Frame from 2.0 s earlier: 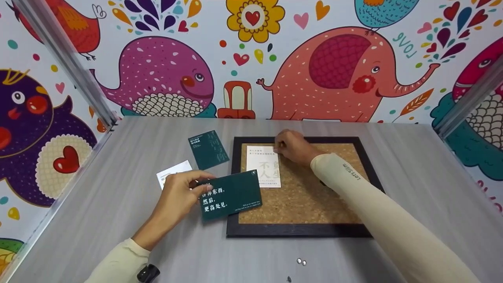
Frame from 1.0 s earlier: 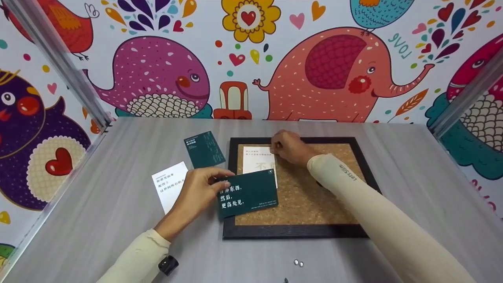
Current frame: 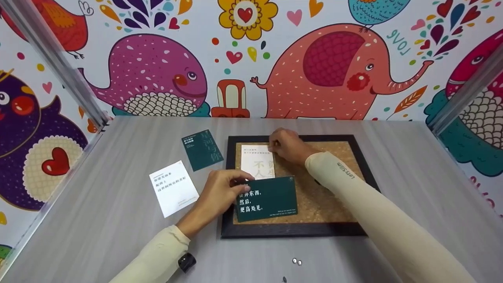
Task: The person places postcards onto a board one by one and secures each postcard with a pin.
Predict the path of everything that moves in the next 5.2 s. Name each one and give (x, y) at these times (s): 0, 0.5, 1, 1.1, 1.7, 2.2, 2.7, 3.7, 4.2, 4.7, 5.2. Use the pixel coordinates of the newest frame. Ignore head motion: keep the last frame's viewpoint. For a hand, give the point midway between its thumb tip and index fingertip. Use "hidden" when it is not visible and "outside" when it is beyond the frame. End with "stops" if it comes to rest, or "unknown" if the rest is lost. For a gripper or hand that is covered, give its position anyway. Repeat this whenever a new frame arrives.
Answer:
left hand: (251, 187) (256, 189) (254, 193) (254, 193) (254, 194) (252, 191) (246, 201) (247, 217) stops

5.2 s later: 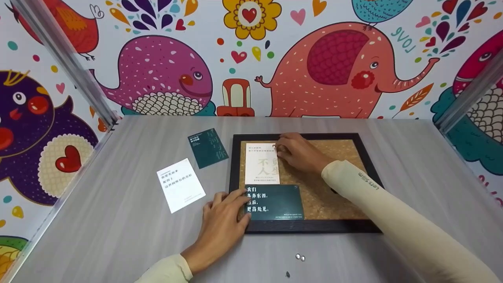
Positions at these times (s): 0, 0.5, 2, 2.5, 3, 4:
right hand: (276, 155) (278, 162) (292, 227) (285, 269) outside outside

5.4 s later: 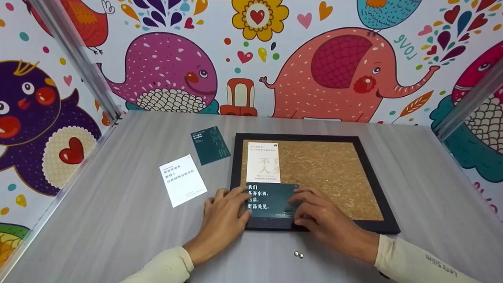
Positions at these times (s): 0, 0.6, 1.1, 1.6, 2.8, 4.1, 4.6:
right hand: (296, 226) (299, 206) (300, 193) (295, 191) (292, 192) stops

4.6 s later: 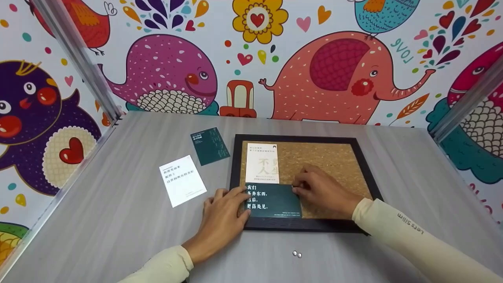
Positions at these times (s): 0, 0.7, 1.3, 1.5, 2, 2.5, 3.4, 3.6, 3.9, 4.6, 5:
white postcard with dark text: (182, 181) (182, 181) (183, 180) (182, 181) (180, 177) (178, 179) (170, 162) (172, 157) (185, 152) (226, 151) (240, 153)
left hand: (250, 207) (237, 202) (194, 188) (182, 181) (171, 174) (169, 174) (155, 158) (158, 152) (169, 147) (212, 146) (226, 146)

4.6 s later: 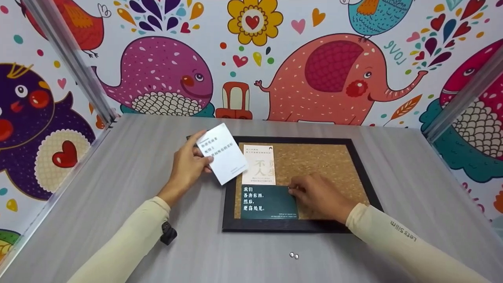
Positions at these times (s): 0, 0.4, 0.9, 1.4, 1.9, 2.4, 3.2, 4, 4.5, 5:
white postcard with dark text: (222, 153) (236, 155) (255, 154) (272, 155) (281, 158) (289, 159) (293, 165) stops
left hand: (208, 148) (222, 148) (241, 146) (259, 147) (270, 148) (279, 150) (283, 163) (283, 175) stops

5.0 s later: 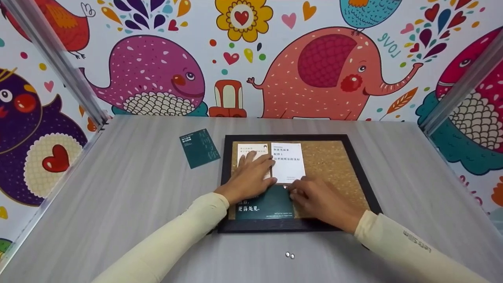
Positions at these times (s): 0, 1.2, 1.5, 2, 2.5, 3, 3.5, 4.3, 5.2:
silver thumbtack: (292, 256) (292, 256) (292, 257) hidden hidden hidden hidden (304, 192) (307, 168)
right hand: (289, 199) (292, 266) (292, 269) (291, 272) (288, 276) (286, 282) (289, 274) (304, 199) (308, 170)

